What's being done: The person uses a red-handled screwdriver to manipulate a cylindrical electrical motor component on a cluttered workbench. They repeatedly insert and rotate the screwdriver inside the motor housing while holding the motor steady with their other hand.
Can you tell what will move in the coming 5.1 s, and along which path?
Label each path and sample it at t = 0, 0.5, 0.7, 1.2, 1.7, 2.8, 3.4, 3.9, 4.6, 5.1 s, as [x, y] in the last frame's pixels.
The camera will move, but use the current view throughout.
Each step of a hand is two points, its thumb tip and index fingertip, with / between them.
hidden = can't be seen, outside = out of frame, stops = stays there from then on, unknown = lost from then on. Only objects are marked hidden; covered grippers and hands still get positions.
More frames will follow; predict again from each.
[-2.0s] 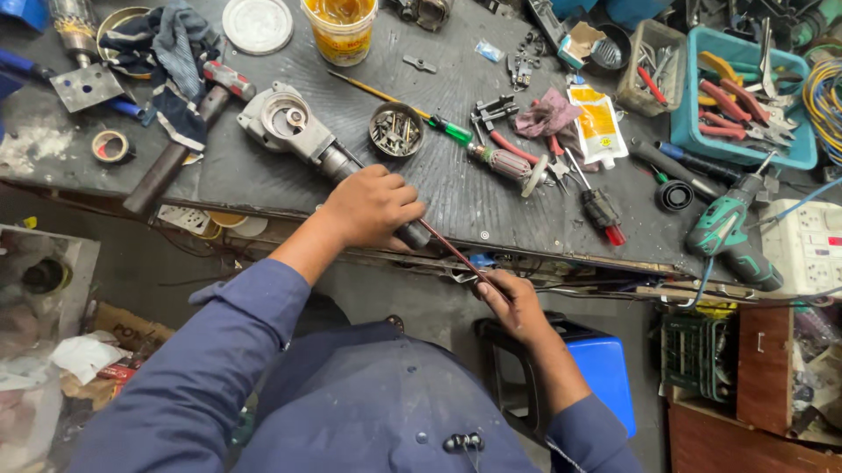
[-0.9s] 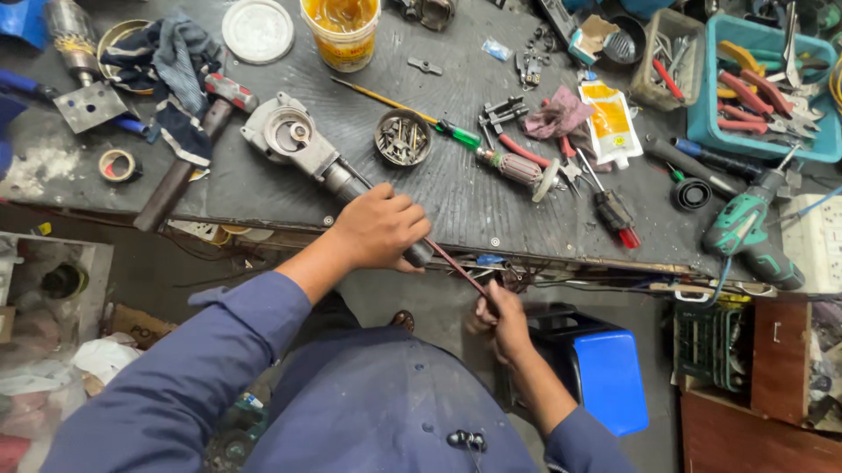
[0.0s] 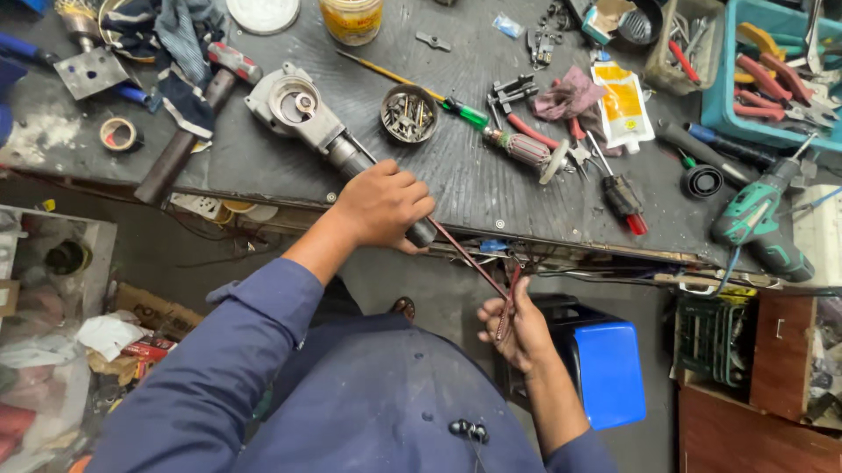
right hand: [503, 286]/[499, 278] [517, 282]/[495, 300] [518, 288]/[503, 290] [508, 293]/[504, 299] [508, 293]/[508, 284] [523, 277]/[502, 290] [528, 284]/[517, 291] [520, 294]/[522, 288] [511, 273]/[497, 294] [507, 276]/[490, 292]

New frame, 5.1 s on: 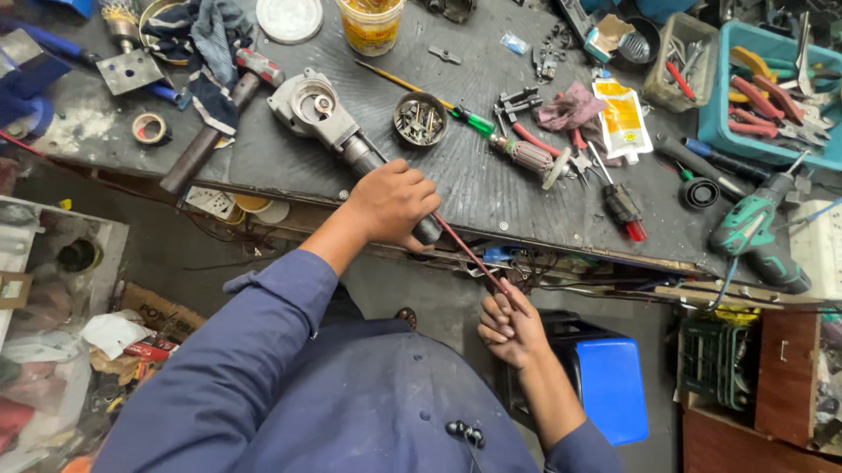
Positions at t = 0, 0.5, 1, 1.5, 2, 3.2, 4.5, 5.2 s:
left hand: [425, 251]/[418, 205] [427, 248]/[421, 207] [426, 250]/[419, 207] [426, 249]/[419, 206] [426, 250]/[419, 205] [416, 252]/[427, 205] [335, 168]/[347, 133] [355, 142]/[350, 135]
right hand: [510, 280]/[493, 296] [508, 285]/[492, 299] [525, 283]/[501, 303] [507, 303]/[516, 286] [493, 290]/[495, 283] [500, 305]/[502, 291] [493, 260]/[506, 272] [506, 281]/[507, 305]

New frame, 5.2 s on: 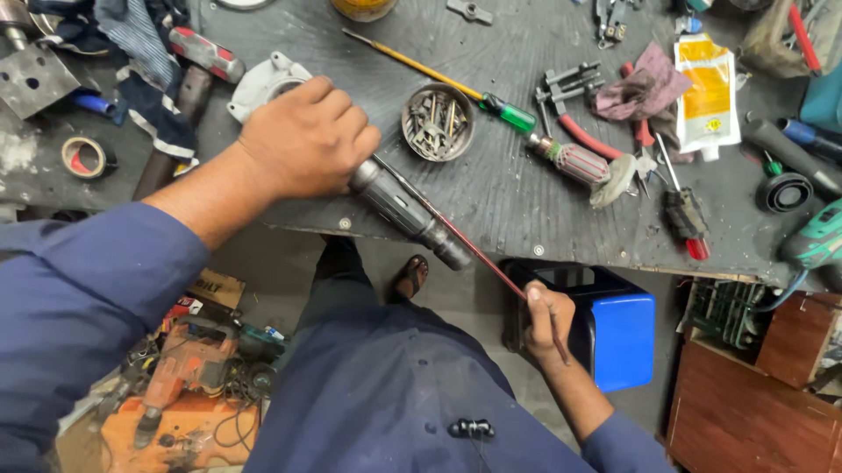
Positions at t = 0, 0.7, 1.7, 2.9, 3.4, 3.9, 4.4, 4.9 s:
grey metal motor gear housing with dark cylindrical barrel: [353, 166] [347, 169] [345, 160] [349, 165] [415, 191] stops
long red T-handle screwdriver: [460, 238] [464, 244] [514, 256] outside [137, 21] stops
left hand: [351, 151]/[344, 144] [359, 155]/[348, 149] [260, 213]/[223, 164] [196, 107]/[130, 9] [365, 216]/[340, 114] [368, 208]/[342, 152] [374, 205]/[348, 151] [375, 210]/[353, 159]
right hand: [535, 292]/[534, 314] [517, 291]/[533, 326] [549, 314]/[532, 338] [360, 227]/[391, 168] [449, 236]/[452, 171] [446, 230]/[453, 170] stops

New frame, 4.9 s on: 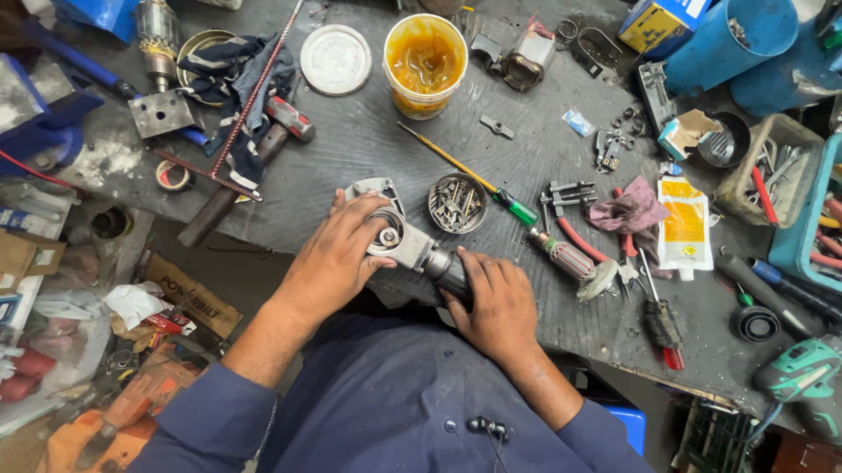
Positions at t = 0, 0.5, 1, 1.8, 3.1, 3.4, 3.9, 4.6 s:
left hand: [392, 267]/[384, 222] [393, 266]/[386, 223] [392, 265]/[385, 227] [388, 266]/[389, 226] [371, 274]/[387, 203] [375, 270]/[390, 209] [368, 258]/[386, 215] [365, 256]/[363, 202]
right hand: [447, 295]/[461, 249] [448, 295]/[464, 249] [447, 295]/[463, 248] [446, 297]/[464, 250] [436, 297]/[478, 262] [414, 311]/[475, 278] [442, 295]/[464, 251] [431, 294]/[466, 254]

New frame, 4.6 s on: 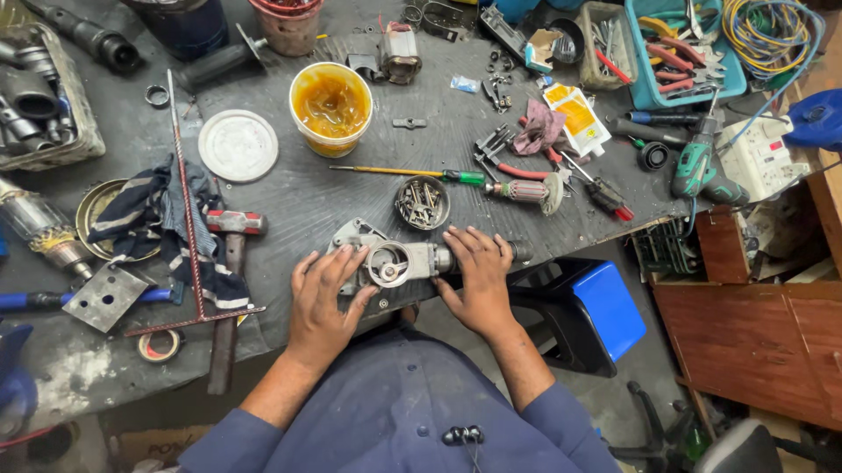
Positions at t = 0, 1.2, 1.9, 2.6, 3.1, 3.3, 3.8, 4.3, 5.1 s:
grey metal motor gear housing with dark cylindrical barrel: [432, 259] [432, 259] [431, 263] [425, 261] [425, 261] [425, 261] [425, 261] [433, 264] [455, 266]
long red T-handle screwdriver: [187, 214] [187, 214] [167, 235] [537, 270] [527, 255] [528, 253] [522, 247] [531, 258] [513, 295]
left hand: [373, 290]/[348, 249] [275, 270]/[248, 238] [145, 268]/[133, 257] [508, 264]/[502, 243] [463, 240]/[480, 253] [463, 238]/[481, 252] [476, 244]/[489, 257] [365, 237]/[362, 233] [385, 260]/[384, 244]
right hand: [437, 282]/[448, 235] [458, 278]/[462, 230] [454, 288]/[469, 234] [567, 301]/[553, 294] [582, 266]/[586, 257] [585, 260]/[590, 252] [576, 255]/[577, 246] [598, 255]/[583, 257] [588, 296]/[577, 313]

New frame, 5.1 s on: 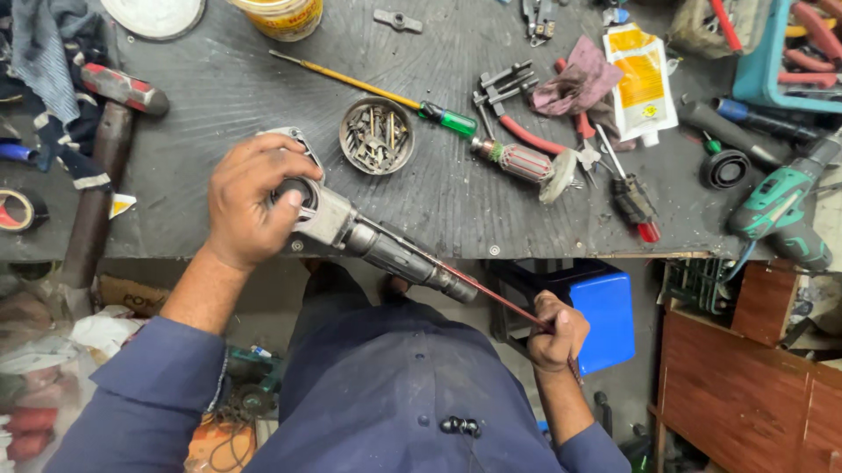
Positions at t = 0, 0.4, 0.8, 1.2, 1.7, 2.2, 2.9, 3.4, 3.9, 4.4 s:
grey metal motor gear housing with dark cylindrical barrel: [354, 234] [344, 223] [367, 270] [350, 330] [350, 330] [350, 330] [350, 330] [316, 265] [316, 235] [321, 217]
long red T-handle screwdriver: [474, 282] [476, 288] [459, 284] [455, 275] [456, 241] [448, 288] [436, 283] [425, 273] [428, 282] [437, 280]
left hand: [300, 194]/[309, 174] [302, 194]/[312, 184] [302, 177]/[316, 165] [289, 242]/[286, 243] [376, 209]/[371, 231] [353, 229]/[365, 224] [341, 212]/[343, 217] [249, 138]/[258, 94] [282, 135]/[296, 133] [268, 147]/[289, 137]
right hand: [564, 314]/[545, 326] [563, 307]/[550, 330] [521, 320]/[523, 335] [514, 316]/[523, 319] [515, 283]/[514, 286] [516, 325]/[527, 326] [496, 319]/[512, 322] [486, 319]/[502, 319] [483, 326]/[502, 331] [510, 316]/[515, 327]

